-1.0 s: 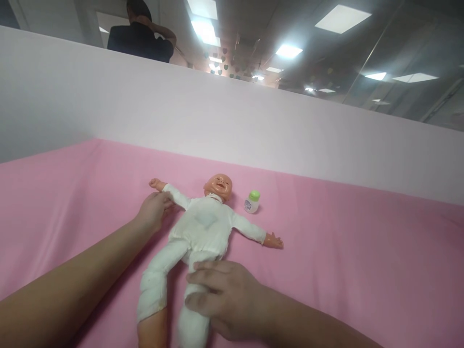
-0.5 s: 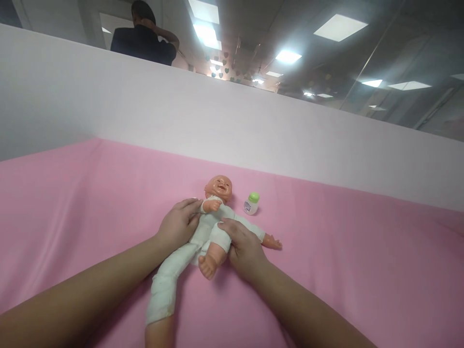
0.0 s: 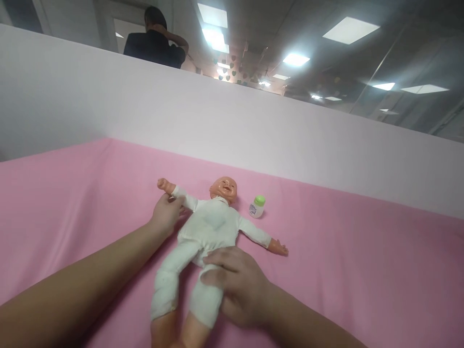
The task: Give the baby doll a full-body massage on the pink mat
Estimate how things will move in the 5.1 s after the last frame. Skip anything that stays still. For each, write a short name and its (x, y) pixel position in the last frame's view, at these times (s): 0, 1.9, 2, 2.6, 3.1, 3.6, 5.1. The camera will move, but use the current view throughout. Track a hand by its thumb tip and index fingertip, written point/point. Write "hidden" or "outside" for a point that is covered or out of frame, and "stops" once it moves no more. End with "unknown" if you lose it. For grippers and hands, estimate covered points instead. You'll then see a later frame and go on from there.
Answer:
baby doll in white outfit: (209, 230) (211, 228) (212, 228) (213, 228) (213, 226) (218, 227) (200, 244)
right hand: (218, 292)/(203, 282) (222, 281)/(207, 273) (226, 275)/(211, 265) (237, 248)/(228, 230) (215, 301)/(198, 292) (244, 249)/(234, 224) (238, 241)/(235, 225)

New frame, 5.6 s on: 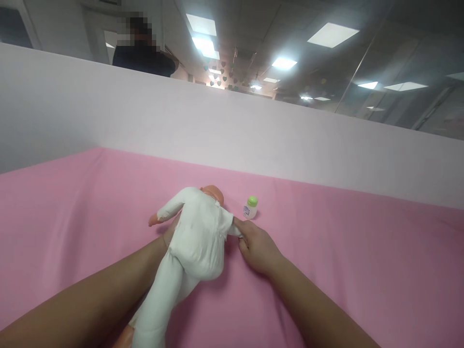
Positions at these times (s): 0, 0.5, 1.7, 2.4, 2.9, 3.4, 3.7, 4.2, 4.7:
baby doll in white outfit: (199, 237) (221, 241) (216, 228) (218, 227) (214, 226) (219, 232) stops
right hand: (245, 242)/(230, 222) (249, 243)/(242, 236) (217, 267)/(228, 220) (231, 260)/(235, 218) (227, 255)/(225, 250) (228, 250)/(227, 253) (224, 247)/(222, 251) (224, 245)/(224, 235) (223, 247)/(223, 228)

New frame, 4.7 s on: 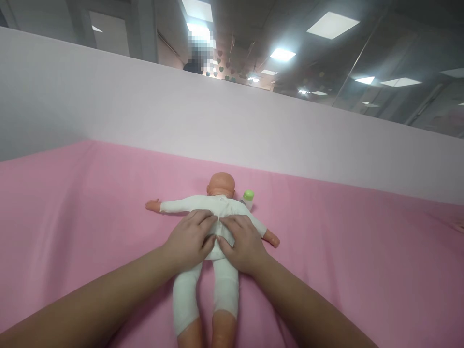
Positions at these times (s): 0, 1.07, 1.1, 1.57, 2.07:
left hand: (212, 236)/(218, 220) (216, 224)/(215, 210) (217, 226)/(216, 211) (219, 235)/(218, 212) (220, 235)/(220, 217)
right hand: (219, 240)/(218, 222) (224, 226)/(220, 214) (225, 225)/(221, 214) (221, 237)/(223, 211) (221, 236)/(223, 211)

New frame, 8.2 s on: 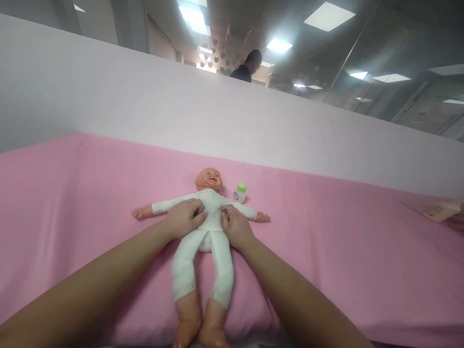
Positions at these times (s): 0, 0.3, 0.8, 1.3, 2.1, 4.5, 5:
left hand: (206, 215)/(197, 218) (201, 186)/(200, 183) unknown
right hand: (224, 217)/(220, 212) (227, 191)/(224, 192) (216, 175)/(213, 174) (214, 176)/(217, 169) (219, 177)/(219, 172) (213, 177)/(219, 173) (217, 175)/(220, 175)

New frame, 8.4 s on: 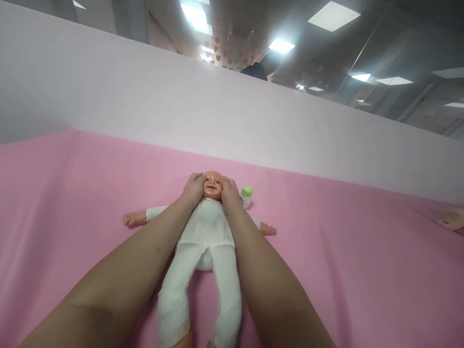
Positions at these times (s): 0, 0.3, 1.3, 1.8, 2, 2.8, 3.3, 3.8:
left hand: (206, 176)/(204, 175) (200, 178)/(203, 176) (209, 192)/(204, 186) (203, 186)/(204, 185) (200, 183)/(204, 188) (205, 188)/(202, 187) (201, 185)/(201, 189) (207, 190)/(201, 187)

